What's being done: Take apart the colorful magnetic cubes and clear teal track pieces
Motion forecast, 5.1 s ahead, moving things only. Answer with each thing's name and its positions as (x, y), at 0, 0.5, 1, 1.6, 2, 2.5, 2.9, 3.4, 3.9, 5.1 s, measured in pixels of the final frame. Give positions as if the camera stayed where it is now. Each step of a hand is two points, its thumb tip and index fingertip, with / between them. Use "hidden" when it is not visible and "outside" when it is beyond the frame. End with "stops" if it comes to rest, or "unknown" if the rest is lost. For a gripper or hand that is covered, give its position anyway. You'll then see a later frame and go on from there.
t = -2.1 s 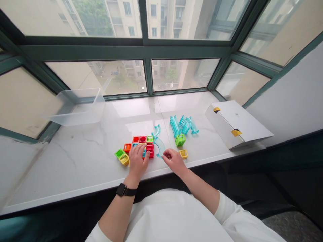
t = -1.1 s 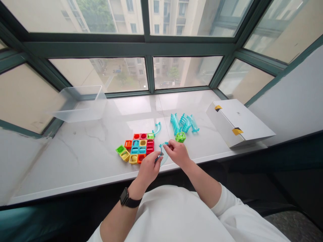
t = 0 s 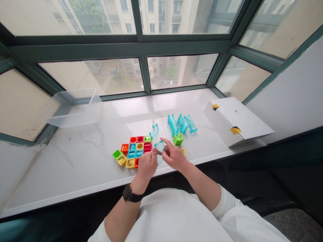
clear teal curved track piece: (159, 151) (163, 155) (161, 148) (167, 145) (178, 134) (183, 124) stops
left hand: (158, 149)/(159, 161) (162, 150)/(158, 149) (153, 143)/(155, 146) (158, 139)/(162, 138) (169, 136)/(167, 132) (179, 129)/(179, 126) (182, 126)/(182, 122) (182, 125)/(182, 122) (182, 124)/(183, 121) (179, 123)/(180, 120)
right hand: (164, 152)/(160, 139) (165, 151)/(159, 147) (168, 158)/(166, 148) (176, 156)/(173, 153) (188, 142)/(186, 140) (192, 126)/(191, 123) (190, 125)/(188, 123) (189, 125)/(187, 123) (188, 125)/(186, 123) (190, 126)/(188, 122)

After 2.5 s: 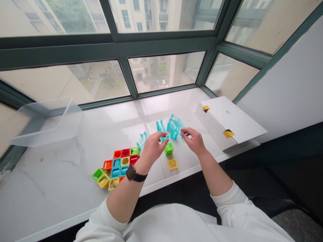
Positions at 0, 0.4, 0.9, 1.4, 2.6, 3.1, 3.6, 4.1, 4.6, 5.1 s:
left hand: (168, 140)/(168, 136) (171, 134)/(171, 130) (172, 132)/(172, 129) (171, 132)/(173, 128) (168, 131)/(169, 127) (131, 156)/(132, 153) (133, 166)/(132, 157) (133, 166)/(132, 157) (133, 166)/(132, 157) (129, 165)/(129, 157)
right hand: (182, 134)/(180, 131) (180, 132)/(178, 129) (179, 132)/(177, 130) (178, 132)/(176, 130) (180, 134)/(178, 128) (185, 149)/(181, 144) (149, 161)/(144, 154) (147, 148)/(145, 144) (144, 150)/(141, 146) (143, 152)/(140, 151)

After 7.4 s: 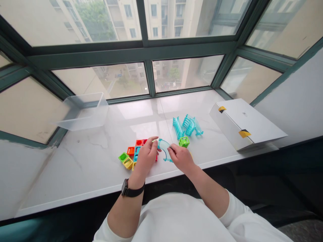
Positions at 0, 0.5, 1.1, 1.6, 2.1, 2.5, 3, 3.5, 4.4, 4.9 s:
clear teal curved track piece: (166, 147) (164, 143) (169, 142) (188, 131) (190, 124) stops
left hand: (157, 141)/(159, 140) (157, 140)/(155, 139) (161, 135)/(163, 134) (182, 124)/(181, 121) (187, 127)/(187, 127) (190, 126)/(188, 125) stops
right hand: (169, 149)/(170, 154) (172, 149)/(171, 144) (180, 153)/(177, 149) (199, 140)/(197, 136) (196, 126)/(195, 124) stops

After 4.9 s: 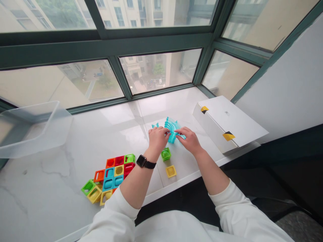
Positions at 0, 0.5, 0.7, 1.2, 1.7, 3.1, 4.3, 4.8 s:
red magnetic cube: hidden hidden hidden (129, 180) (129, 180) (142, 178) (136, 182) (131, 189)
cluster of colorful magnetic cubes: (109, 177) (109, 177) (109, 177) (109, 177) (111, 178) (118, 176) stops
left hand: (170, 133)/(169, 133) (169, 134)/(169, 133) (167, 133)/(168, 132) (123, 159)/(124, 154) (110, 187)/(108, 177) (135, 178)/(138, 167) (133, 185)/(135, 170) (133, 185)/(134, 182)
right hand: (177, 135)/(174, 132) (178, 136)/(175, 130) (178, 136)/(175, 130) (186, 146)/(183, 141) (146, 189)/(140, 186) (146, 182)/(147, 181) (141, 190)/(141, 175) (138, 192)/(133, 190)

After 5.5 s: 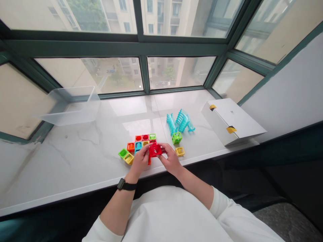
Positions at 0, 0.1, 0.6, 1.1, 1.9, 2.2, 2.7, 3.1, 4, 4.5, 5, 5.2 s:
red magnetic cube: (155, 150) (162, 149) (191, 137) (188, 138) stops
orange magnetic cube: (149, 161) (149, 161) (149, 161) (149, 161) (149, 161) (149, 161) (149, 161) (149, 161) (155, 158) (157, 151) (152, 155) (151, 155)
left hand: (149, 152)/(153, 145) (150, 151)/(153, 145) (153, 151)/(153, 154) (153, 152)/(153, 154) (153, 152)/(153, 154) (153, 151)/(153, 154) (144, 147)/(149, 150) (142, 148)/(149, 147) (150, 151)/(155, 151) (152, 155)/(154, 149) (151, 154)/(151, 151) (151, 155)/(150, 150)
right hand: (158, 154)/(158, 144) (165, 153)/(165, 142) (194, 139)/(193, 133) (191, 141)/(189, 134) (192, 141)/(189, 134) (192, 141)/(189, 133) (198, 141)/(198, 136) (161, 155)/(158, 153) (158, 160)/(156, 160) (159, 153)/(158, 155) (155, 159)/(153, 156) (154, 159)/(154, 158)

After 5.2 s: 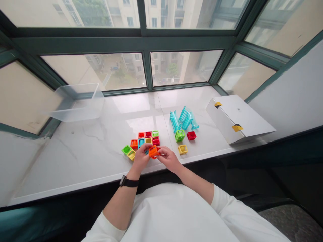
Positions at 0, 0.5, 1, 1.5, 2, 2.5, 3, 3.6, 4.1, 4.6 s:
orange magnetic cube: (153, 152) (159, 149) (158, 149) (160, 150) (198, 142) (197, 145) stops
right hand: (157, 156)/(157, 155) (162, 153)/(159, 145) (161, 152)/(160, 143) (162, 156)/(162, 147) (195, 147)/(201, 143) (195, 148)/(200, 147) (193, 149)/(199, 146) stops

